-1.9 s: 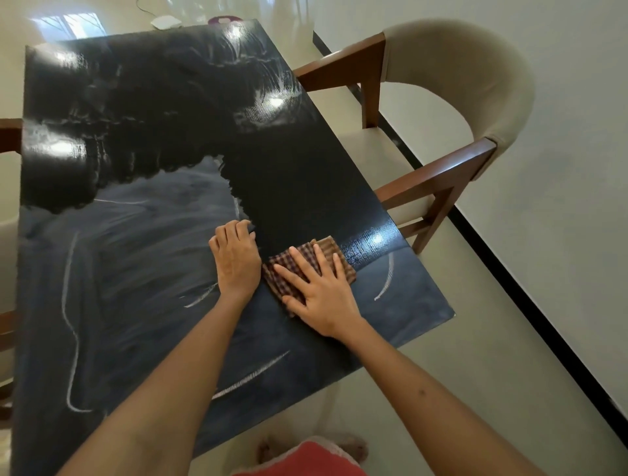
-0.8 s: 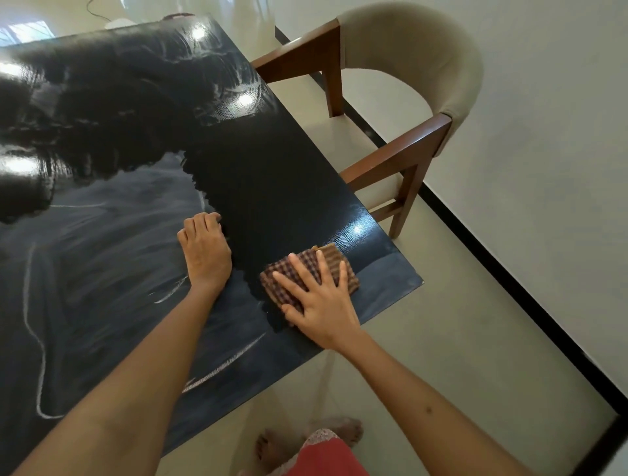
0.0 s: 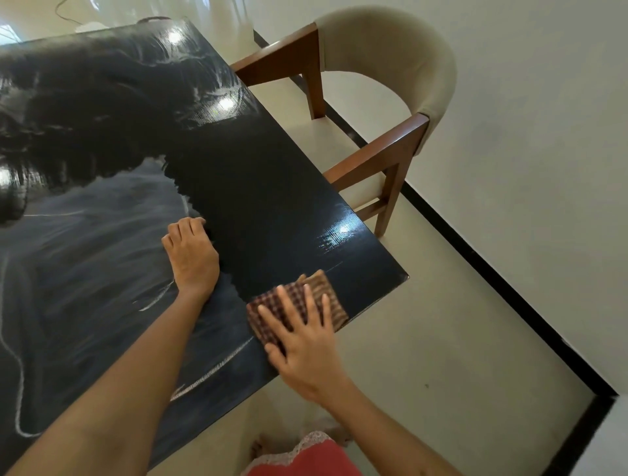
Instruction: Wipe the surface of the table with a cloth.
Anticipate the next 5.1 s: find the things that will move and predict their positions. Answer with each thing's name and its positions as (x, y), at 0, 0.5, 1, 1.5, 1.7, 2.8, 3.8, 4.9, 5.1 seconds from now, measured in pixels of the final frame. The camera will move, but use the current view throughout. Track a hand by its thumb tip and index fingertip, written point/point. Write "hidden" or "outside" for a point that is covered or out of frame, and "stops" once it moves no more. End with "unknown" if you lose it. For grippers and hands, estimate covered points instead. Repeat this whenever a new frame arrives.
brown checkered cloth: (296, 310) (377, 268) (316, 301) (265, 311) (243, 278) (169, 157) (160, 173) (160, 214) (105, 239)
left hand: (195, 239)/(197, 226) (197, 240)/(197, 228) (199, 240)/(205, 225) (130, 263)/(135, 245) (117, 263)/(123, 247) (19, 246)/(15, 243) (14, 253)/(14, 247) outside/(1, 235) outside
right hand: (268, 342)/(262, 304) (352, 278)/(354, 250) (288, 325)/(288, 289) (235, 345)/(231, 307) (213, 303)/(212, 271) (136, 165)/(150, 145) (132, 187)/(139, 163) (128, 226)/(142, 198) (70, 263)/(83, 229)

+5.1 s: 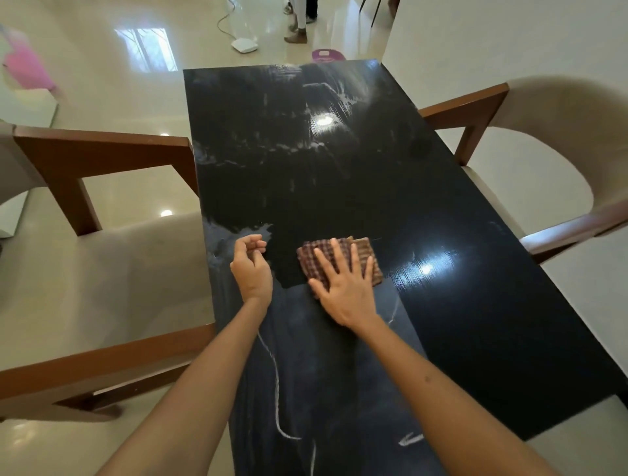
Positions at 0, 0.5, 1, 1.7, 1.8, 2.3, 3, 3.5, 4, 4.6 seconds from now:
brown checkered cloth: (339, 264) (370, 283) (349, 308) (412, 336) (411, 336) (343, 381) (387, 413) (443, 430) (420, 469) outside
left hand: (253, 253)/(261, 240) (253, 254)/(261, 241) (253, 277)/(263, 262) (276, 314)/(270, 286) (276, 313)/(271, 283) (273, 318)/(276, 287) (279, 359)/(262, 326) (301, 374)/(273, 331) (270, 377)/(253, 365) (259, 383)/(248, 353)
right hand: (312, 279)/(317, 249) (342, 295)/(350, 263) (317, 323)/(326, 288) (379, 342)/(392, 307) (375, 337)/(388, 305) (313, 395)/(312, 360) (352, 428)/(356, 387) (412, 437)/(414, 397) outside/(390, 433) outside

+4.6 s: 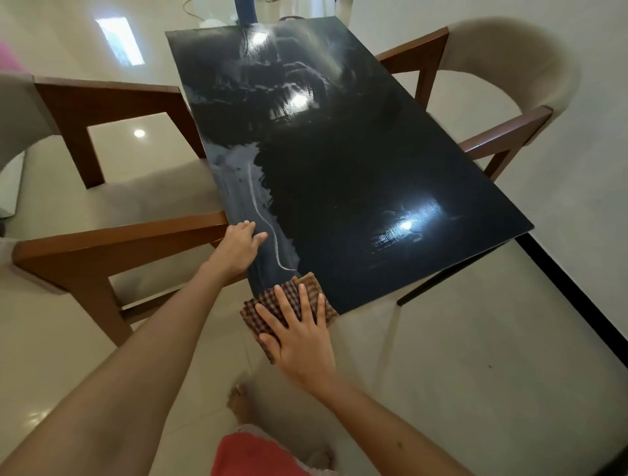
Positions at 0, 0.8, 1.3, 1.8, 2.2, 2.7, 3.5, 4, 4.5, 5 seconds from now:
brown checkered cloth: (289, 313) (262, 260) (277, 223) (247, 203) (262, 180) (229, 167) (214, 143) (211, 172) (324, 213) (470, 224)
left hand: (263, 233)/(252, 222) (227, 204)/(219, 192) (218, 188)/(213, 178) (214, 179)/(209, 170) (208, 170)/(203, 161) (198, 171)/(194, 162) (185, 176)/(180, 164) (186, 169)/(184, 155) (327, 179)/(326, 187) (450, 209)/(455, 209)
right hand: (265, 330)/(263, 304) (233, 275)/(238, 249) (252, 225)/(261, 207) (223, 216)/(226, 194) (239, 182)/(248, 167) (205, 175)/(210, 158) (192, 163)/(190, 139) (187, 179)/(188, 184) (321, 151)/(319, 191) (493, 207)/(473, 213)

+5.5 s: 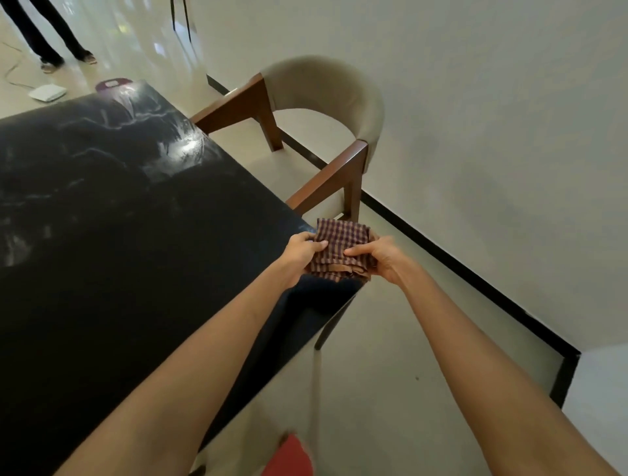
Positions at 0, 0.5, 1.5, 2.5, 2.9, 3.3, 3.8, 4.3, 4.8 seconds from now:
brown checkered cloth: (341, 249) (373, 197) (325, 120) (276, 138) (270, 137) (270, 128) (254, 117) (213, 94) (184, 82)
left hand: (325, 243)/(326, 239) (365, 190)/(363, 185) (332, 111)/(326, 108) (289, 123)/(280, 125) (285, 121)/(275, 126) (287, 110)/(279, 117) (270, 97)/(262, 102) (225, 71)/(219, 72) (192, 64)/(186, 63)
right hand: (341, 253)/(352, 243) (389, 188)/(387, 183) (346, 101)/(339, 98) (294, 110)/(282, 113) (284, 106)/(277, 106) (281, 93)/(276, 94) (265, 82)/(254, 89) (218, 63)/(210, 68) (188, 53)/(181, 56)

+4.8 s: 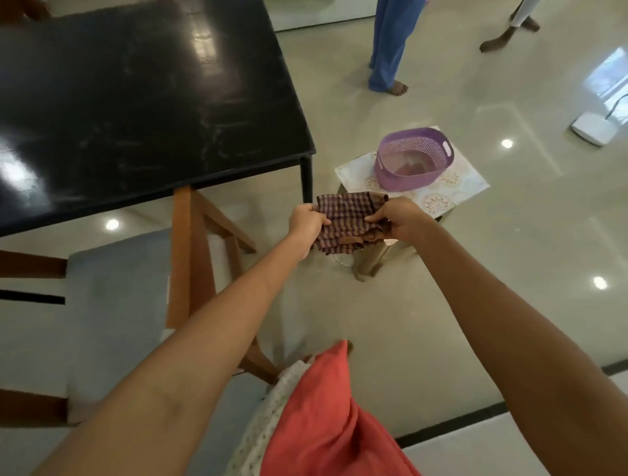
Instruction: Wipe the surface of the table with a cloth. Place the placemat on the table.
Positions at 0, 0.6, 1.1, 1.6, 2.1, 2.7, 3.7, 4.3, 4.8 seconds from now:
brown checkered cloth: (351, 222) (419, 171) (420, 148) (405, 166) (411, 161) stops
purple plastic basket: (413, 159) (413, 159) (413, 159) (413, 159) (413, 159) (413, 159) (415, 156) (418, 153) (424, 148)
white floral placemat: (417, 194) (417, 194) (417, 194) (417, 194) (417, 194) (417, 194) (413, 185) (416, 182) (420, 134)
left hand: (325, 224)/(330, 215) (405, 166)/(401, 159) (410, 150)/(409, 141) (397, 161)/(396, 158) (404, 152)/(402, 151) (445, 155)/(435, 157) (447, 151)/(446, 156) (446, 149)/(441, 148) (451, 141)/(442, 144)
right hand: (369, 227)/(365, 214) (448, 164)/(441, 154) (449, 137)/(439, 135) (424, 144)/(423, 150) (417, 136)/(417, 138) (414, 120)/(420, 117) (421, 136)/(414, 138) (425, 132)/(421, 137) (417, 84)/(415, 93)

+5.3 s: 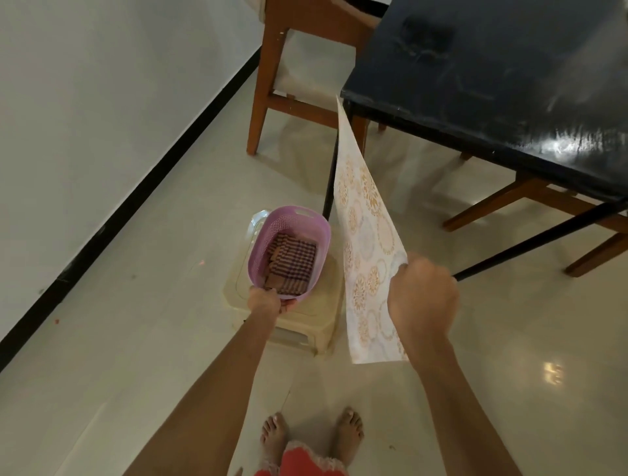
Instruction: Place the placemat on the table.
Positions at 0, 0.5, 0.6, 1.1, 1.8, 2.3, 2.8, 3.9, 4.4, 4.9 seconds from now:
white floral placemat: (367, 250) (364, 188) (353, 173) (292, 250) (294, 267) (291, 270) (292, 272) (288, 256) (292, 265) (320, 215)
white floral placemat: hidden hidden hidden hidden hidden hidden hidden (291, 374) (287, 427) (287, 427)
left hand: (270, 295)/(269, 287) (270, 255)/(272, 270) (271, 242)/(282, 258) (221, 277)/(212, 261) (237, 310)/(211, 291) (281, 340)/(227, 341) (321, 385)/(330, 366) (305, 309)/(309, 304) (335, 337)/(330, 319) (270, 249)/(267, 234)
right hand: (415, 265)/(406, 276) (449, 218)/(438, 220) (449, 211)/(433, 216) (349, 296)/(348, 290) (343, 323)/(359, 313) (343, 343)/(345, 340) (342, 342)/(351, 347) (344, 335)/(339, 339) (347, 311)/(343, 300) (391, 288)/(396, 267)

